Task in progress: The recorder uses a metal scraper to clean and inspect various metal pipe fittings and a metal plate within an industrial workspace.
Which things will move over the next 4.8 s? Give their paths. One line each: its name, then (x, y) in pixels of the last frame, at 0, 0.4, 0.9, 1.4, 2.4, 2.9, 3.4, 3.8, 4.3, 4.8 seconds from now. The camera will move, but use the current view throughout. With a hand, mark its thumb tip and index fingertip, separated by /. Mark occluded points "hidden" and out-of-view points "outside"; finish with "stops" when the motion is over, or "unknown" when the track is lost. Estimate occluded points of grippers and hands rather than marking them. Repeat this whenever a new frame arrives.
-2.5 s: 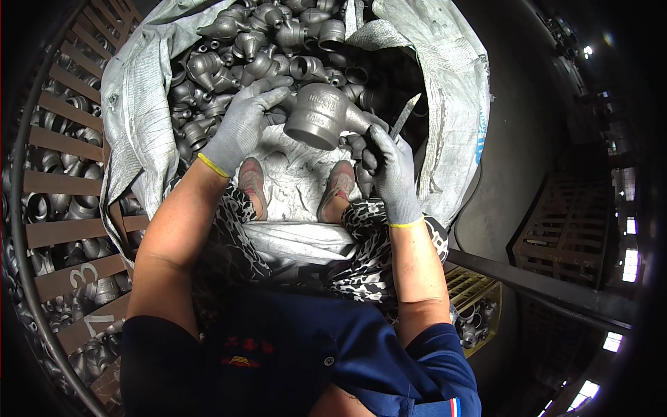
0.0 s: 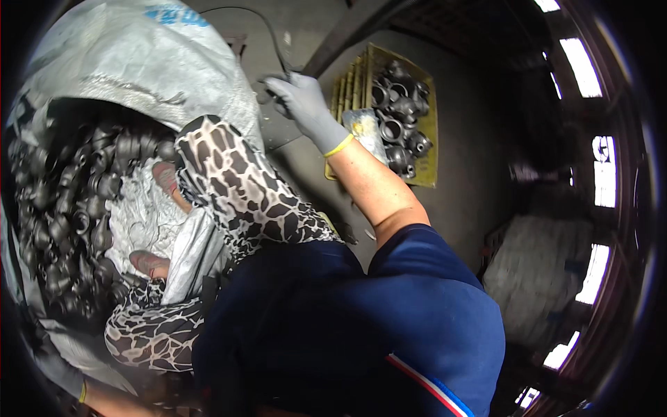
flat metal scraper blade: (281, 79) (305, 78) (336, 78) (367, 80) (111, 210) (182, 83) hidden hidden hidden (187, 94)
rectangular metal plate with yellow paste: (365, 133) (365, 133) (370, 147) (309, 105) (96, 233) (95, 238) (96, 232) (93, 255) (98, 248) (101, 251)
right hand: (275, 84)/(266, 84) (393, 167)/(394, 165) (381, 151)/(382, 150) (344, 106)/(334, 103) (127, 205)/(115, 197) (180, 92)/(165, 77) (231, 40)/(227, 28) (228, 88)/(220, 90) (173, 111)/(160, 106) (191, 93)/(179, 90)

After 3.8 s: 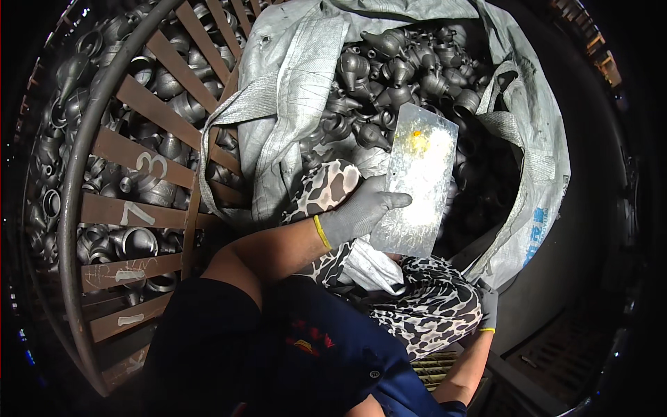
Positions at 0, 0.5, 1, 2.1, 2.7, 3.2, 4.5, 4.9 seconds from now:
flat metal scraper blade: hidden hidden (485, 265) (471, 246) (439, 212) (434, 225) (453, 186) (454, 179)
rectangular metal plate with yellow paste: (415, 179) (416, 184) (406, 180) (424, 190) (424, 189) (424, 189) (430, 195) (434, 196)
left hand: (411, 202)/(421, 187) (410, 199)/(421, 182) (403, 197)/(410, 177) (416, 211)/(428, 195) unknown
right hand: (477, 290)/(475, 281) (493, 283)/(496, 267) (485, 269)/(488, 256) (471, 271)/(478, 252) (445, 240)/(450, 218) (443, 247)/(439, 227) (467, 223)/(467, 195) (465, 218)/(466, 188)

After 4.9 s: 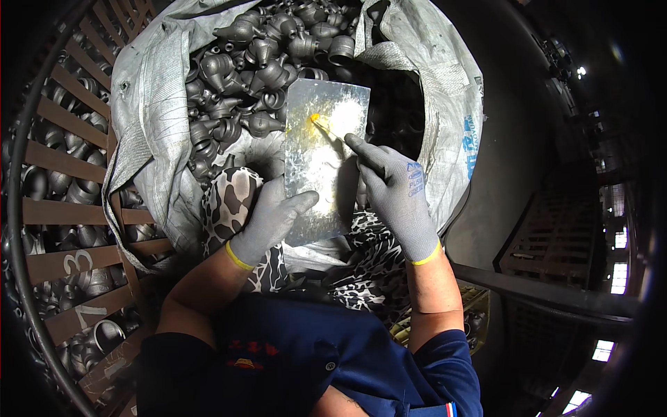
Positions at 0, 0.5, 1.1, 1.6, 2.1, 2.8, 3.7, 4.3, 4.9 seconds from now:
flat metal scraper blade: (333, 133) (333, 134) (325, 147) (345, 196) (342, 204) (347, 196) (339, 199) (339, 208) (337, 210)
rectangular metal plate with yellow paste: (324, 160) (324, 160) (323, 161) (312, 163) (313, 165) hidden (314, 167) stops
left hand: (313, 197)/(320, 177) (314, 198)/(322, 176) (312, 198)/(320, 179) (305, 181)/(315, 160) (306, 182)/(319, 162) unknown
right hand: (366, 166)/(351, 137) (359, 166)/(351, 140) (356, 173)/(343, 150) (378, 221)/(365, 196) (370, 224)/(358, 205) (369, 222)/(358, 202) (366, 221)/(355, 201) (363, 229)/(350, 209) (362, 228)/(350, 209)

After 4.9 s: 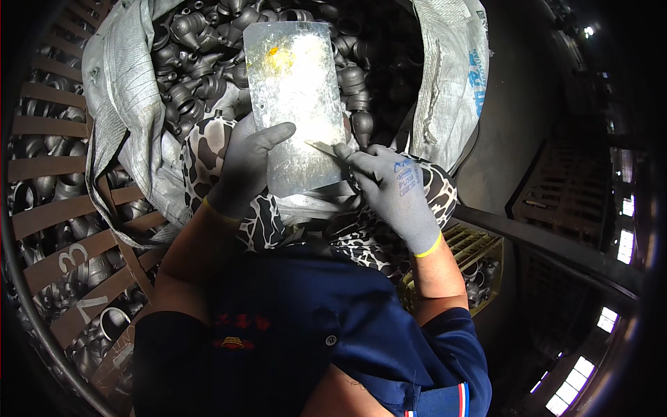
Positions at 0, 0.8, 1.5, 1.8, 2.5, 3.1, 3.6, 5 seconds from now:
flat metal scraper blade: (327, 149) (336, 143) (329, 148) (334, 149) (337, 142) (335, 141) (334, 139) (458, 241)
rectangular metal plate with yellow paste: (297, 107) (296, 109) (298, 111) (297, 111) (297, 111) (297, 112) (296, 111) (443, 189)
left hand: (288, 124)/(301, 101) (289, 127)/(302, 105) (289, 125)/(303, 104) (288, 125)/(302, 103) (290, 126)/(304, 103) (289, 126)/(306, 102) (290, 126)/(306, 101) (414, 147)/(423, 132)
right hand: (359, 168)/(343, 147) (363, 165)/(350, 145) (361, 170)/(347, 147) (364, 170)/(349, 153) (364, 168)/(349, 149) (364, 167)/(351, 145) (362, 166)/(349, 146) (441, 261)/(434, 254)

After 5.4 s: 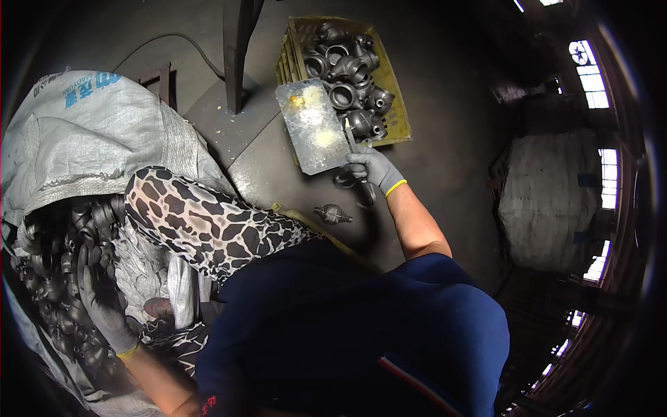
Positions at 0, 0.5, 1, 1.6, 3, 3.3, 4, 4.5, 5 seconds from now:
flat metal scraper blade: (350, 138) (299, 110) (221, 75) (55, 198) (60, 213) (61, 214) (42, 264) (33, 292) (70, 342)
rectangular metal plate with yellow paste: (314, 126) (337, 126) (291, 165) hidden hidden hidden hidden hidden hidden
grey cast metal pipe fitting: hidden hidden (100, 222) (100, 222) (123, 206) (115, 233) (60, 301) (62, 329) (85, 360)
left hand: (86, 273)/(85, 247) (86, 288)/(85, 265) (69, 331)/(62, 311) (99, 236)/(100, 231) (126, 213)/(109, 215) (116, 231)/(105, 232) (59, 335)/(49, 312) (82, 373)/(77, 355) (88, 374)/(76, 358)
right hand: (347, 157)/(345, 153) (370, 142)/(371, 144) (224, 101)/(215, 97) (65, 220)/(69, 214) (68, 236)/(72, 229) (70, 232)/(73, 229) (54, 276)/(66, 286) (55, 317)/(53, 313) (91, 360)/(78, 351)

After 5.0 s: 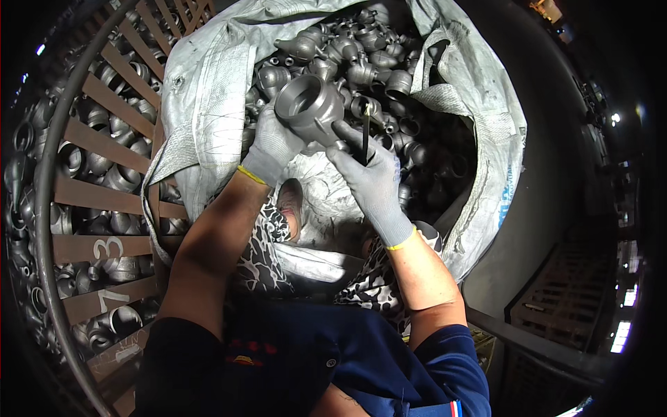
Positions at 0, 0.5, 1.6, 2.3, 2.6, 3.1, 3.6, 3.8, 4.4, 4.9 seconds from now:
flat metal scraper blade: (366, 132) (405, 161) (432, 167) (423, 162) (421, 168) (438, 163) (406, 178) (410, 175) (424, 169) (431, 172)
grey cast metal pipe fitting: (310, 108) (336, 126) (364, 144) (356, 162) (358, 169) (359, 172) (361, 171) (361, 171) (354, 153) (360, 155)
left hand: (285, 90)/(310, 87) (312, 102)/(332, 97) (338, 118)/(349, 98) (340, 124)/(352, 107) (352, 128)/(359, 112) (351, 134)/(361, 115) (350, 136)/(361, 118) (348, 135)/(360, 117) (336, 116)/(351, 103) (363, 135)/(361, 114)
right hand: (334, 152)/(342, 126) (365, 185)/(365, 158) (403, 182)/(394, 168) (387, 176)/(391, 157) (386, 176)/(389, 162) (401, 173)/(396, 166) (390, 183)/(394, 169) (394, 177)/(398, 170) (394, 180)/(381, 186) (397, 181)/(389, 174)

